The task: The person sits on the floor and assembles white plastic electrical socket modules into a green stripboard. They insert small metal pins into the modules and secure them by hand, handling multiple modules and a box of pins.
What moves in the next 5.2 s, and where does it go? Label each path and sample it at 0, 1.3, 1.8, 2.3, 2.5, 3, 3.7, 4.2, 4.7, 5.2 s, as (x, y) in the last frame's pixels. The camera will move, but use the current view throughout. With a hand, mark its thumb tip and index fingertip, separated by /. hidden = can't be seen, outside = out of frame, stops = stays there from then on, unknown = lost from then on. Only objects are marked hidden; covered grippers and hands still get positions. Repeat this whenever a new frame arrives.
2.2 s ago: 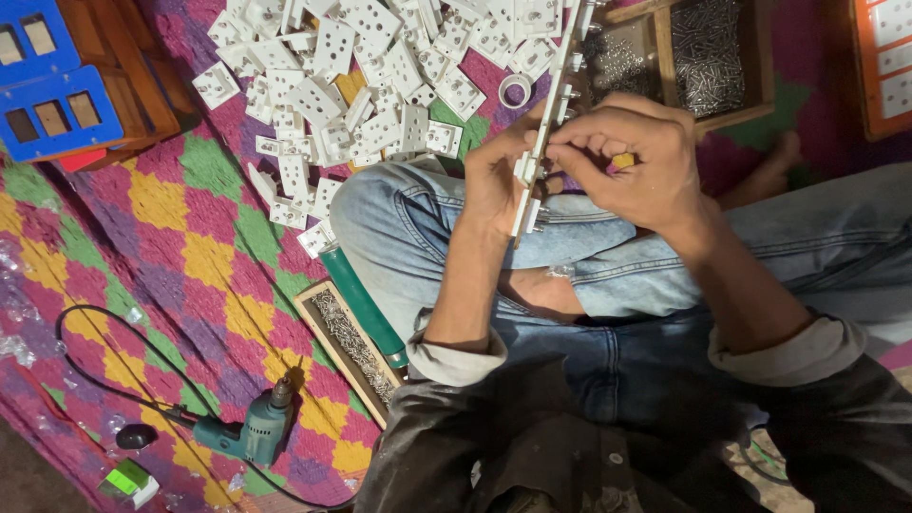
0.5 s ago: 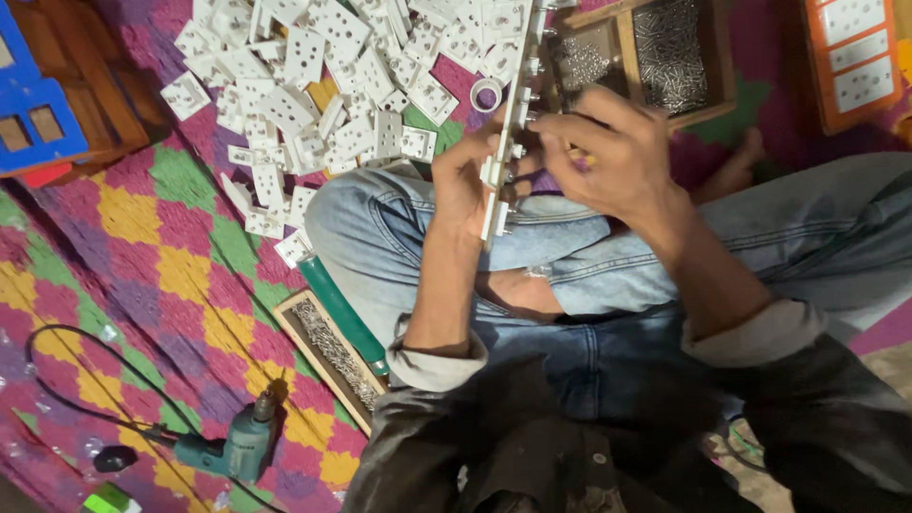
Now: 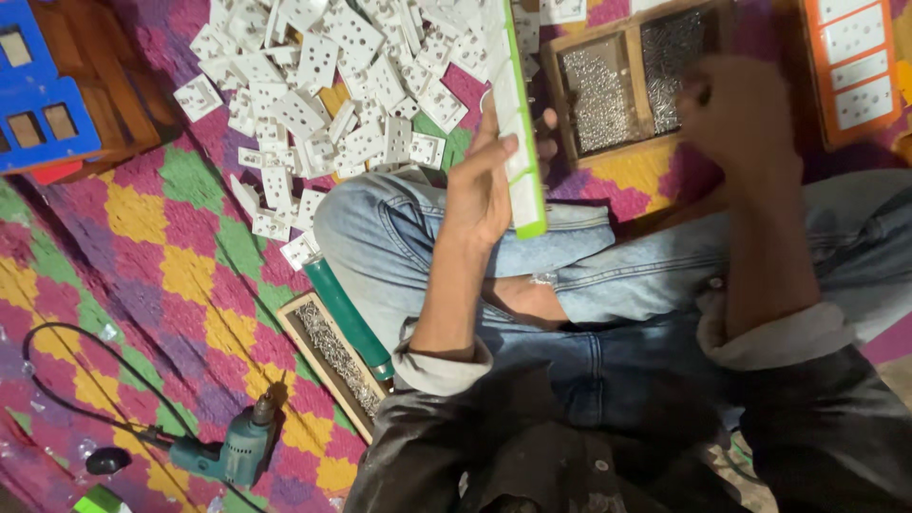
green faceplate with white sockets and switches: (513, 103) (504, 83) (511, 89) (503, 93) (495, 95) (493, 91) (484, 83) (520, 93) (511, 108) (524, 121)
left hand: (514, 148)/(514, 82) (559, 144)/(458, 71) (554, 147)/(464, 72) (544, 142)/(461, 65) (534, 135)/(450, 63) (526, 130)/(444, 62) (534, 134)/(444, 68) (520, 164)/(517, 82) (496, 158)/(520, 119) (505, 157)/(541, 144)
right hand: (679, 93)/(679, 77) (575, 138)/(574, 121) (571, 148)/(571, 132) (556, 148)/(559, 137) (547, 158)/(550, 140) (545, 149)/(547, 129) (593, 120)/(589, 87) (588, 123)/(594, 124) (592, 120)/(602, 115) (560, 160)/(580, 149)

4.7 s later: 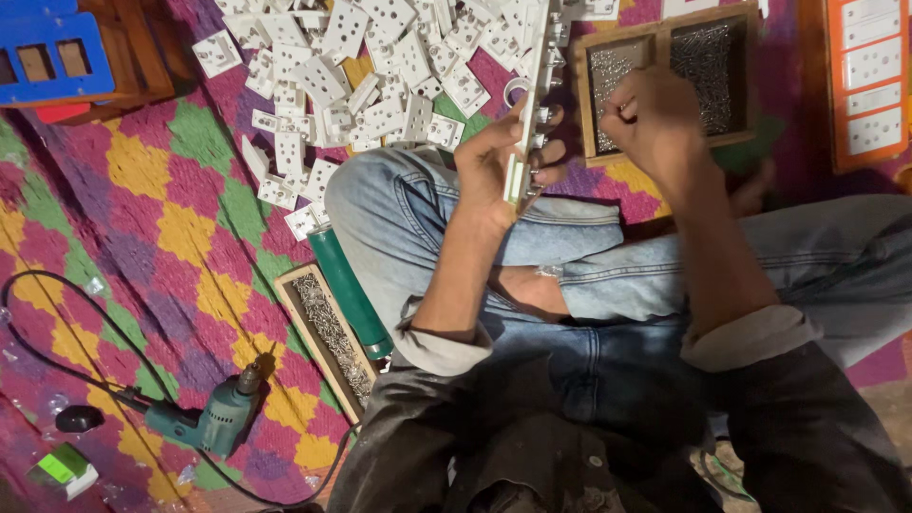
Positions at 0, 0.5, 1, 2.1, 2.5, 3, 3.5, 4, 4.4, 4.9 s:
green faceplate with white sockets and switches: (534, 83) (546, 98) (568, 104) (562, 101) (569, 97) (555, 97) (553, 97) (551, 98) (557, 95) (542, 76)
left hand: (514, 131)/(541, 95) (524, 132)/(559, 123) (536, 140)/(581, 108) (532, 136)/(570, 110) (535, 138)/(578, 105) (529, 136)/(575, 105) (524, 138)/(565, 111) (521, 137)/(558, 115) (524, 133)/(558, 112) (544, 130)/(544, 74)
right hand: (606, 112)/(616, 108) (580, 136)/(601, 126) (575, 146)/(587, 135) (561, 157)/(568, 137) (571, 149)/(576, 137) (575, 160)/(572, 148) (577, 148)/(572, 139) (576, 153)/(567, 134) (578, 149)/(570, 135) (689, 120)/(695, 107)

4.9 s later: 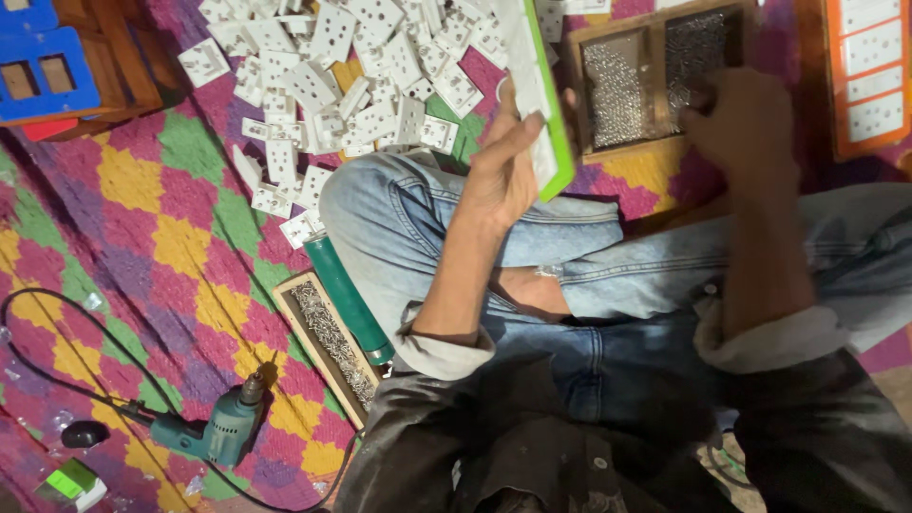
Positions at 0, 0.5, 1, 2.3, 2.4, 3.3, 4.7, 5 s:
green faceplate with white sockets and switches: (530, 68) (523, 50) (515, 49) (500, 50) (501, 44) (490, 43) (477, 41) (473, 44)
small metal screw: hidden hidden hidden hidden hidden (622, 94) (601, 103) (593, 109)
left hand: (534, 124)/(533, 66) (579, 142)/(500, 52) (575, 134)/(470, 54) (581, 141)/(476, 65) (580, 139)/(479, 66) (579, 133)/(532, 90) (565, 124)/(513, 84) (560, 123)/(509, 86)
right hand: (687, 104)/(692, 90) (698, 104)/(691, 101) (647, 87)/(644, 71) (610, 115)/(615, 98) (609, 114)/(614, 99) (610, 100)/(615, 82) (606, 103)/(613, 92) (599, 112)/(610, 100)

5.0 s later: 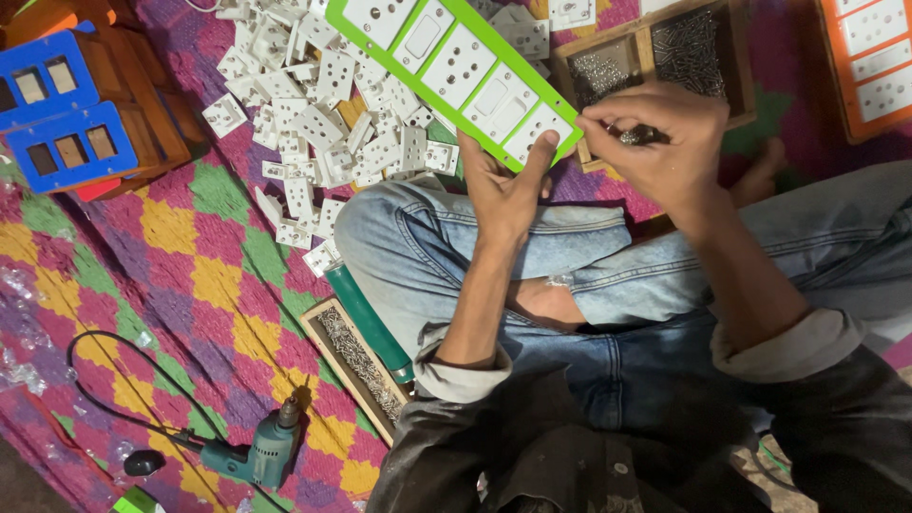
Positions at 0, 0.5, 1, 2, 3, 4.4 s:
green faceplate with white sockets and switches: (459, 67) (455, 66) (468, 67) (479, 65) (477, 64) (555, 94)
small metal screw: (579, 118) (574, 125) (562, 135) hidden hidden hidden
left hand: (549, 134)/(498, 102) (544, 136)/(496, 104) (548, 139)/(498, 103) (556, 142)/(508, 105) (555, 147)/(507, 99) (535, 180)/(568, 153)
right hand: (586, 121)/(593, 108) (580, 130)/(589, 115) (561, 144)/(567, 132) (568, 140)/(571, 127) (603, 137)/(608, 123) (572, 177)/(580, 163)

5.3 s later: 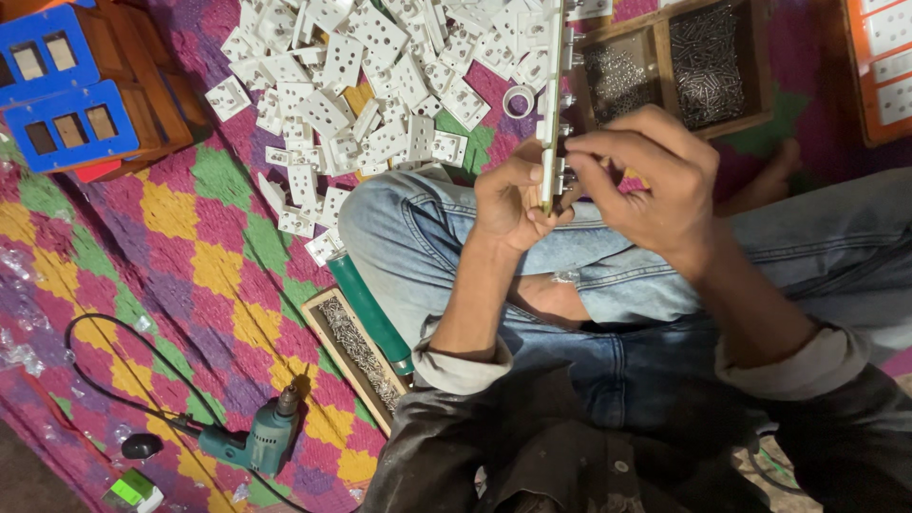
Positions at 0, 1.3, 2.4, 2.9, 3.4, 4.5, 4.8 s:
green faceplate with white sockets and switches: (551, 83) (548, 75) (581, 59) (781, 148) outside (815, 363) (813, 359)
left hand: (532, 167)/(574, 155) (520, 159)/(562, 151) (554, 156)/(549, 111) (691, 260)/(687, 216) (642, 187)/(629, 154) (574, 158)/(577, 157) (572, 162)/(577, 156)
right hand: (569, 167)/(572, 150) (576, 163)/(561, 156) (739, 35)/(713, 34) (694, 205)/(830, 104) outside (794, 389)/(787, 357) (735, 384)/(851, 377)

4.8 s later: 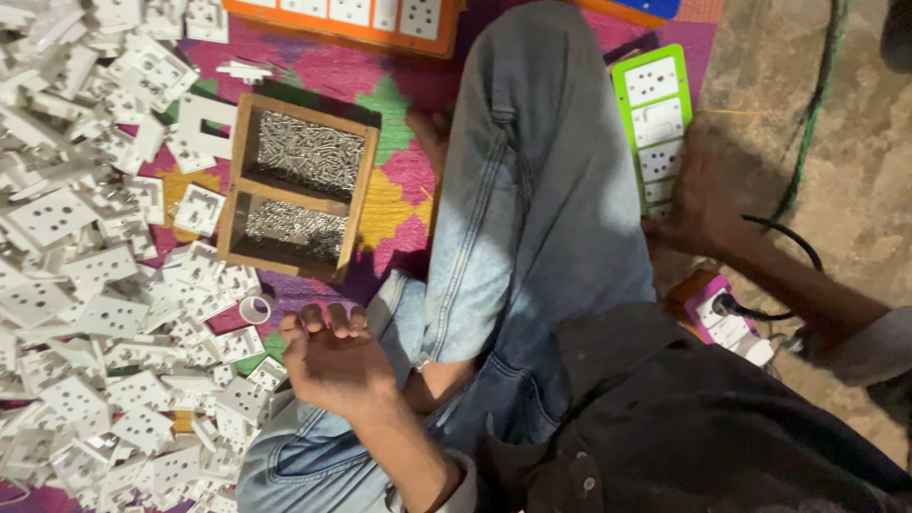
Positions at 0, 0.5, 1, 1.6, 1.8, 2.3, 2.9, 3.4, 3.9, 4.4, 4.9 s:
green faceplate with white sockets and switches: (658, 143) (653, 95) (513, 170) (334, 265) (334, 257) (320, 250) (324, 244) (332, 235) (322, 243) (320, 262) (311, 282)
wooden switchboard base box: hidden hidden hidden (357, 245) (357, 238) (348, 232) (353, 228) (361, 224) (357, 233) (355, 251) (350, 270)
left hand: (293, 335)/(295, 323) (297, 324)/(300, 316) (337, 297)/(324, 266) (288, 345)/(263, 295) (290, 326)/(271, 286) (270, 335)/(230, 302) (227, 357)/(203, 334) (235, 337)/(222, 326) (234, 369)/(199, 330) (232, 387)/(197, 342) (233, 352)/(207, 307)
right hand: (646, 218)/(692, 124) (654, 193)/(681, 107) (611, 127)/(619, 69) (413, 201)/(379, 156) (401, 149)/(379, 123) (403, 114)/(385, 118) (399, 140)/(372, 144) (405, 139)/(375, 122) (410, 161)/(378, 119) (429, 213)/(365, 153) (419, 268)/(357, 192)

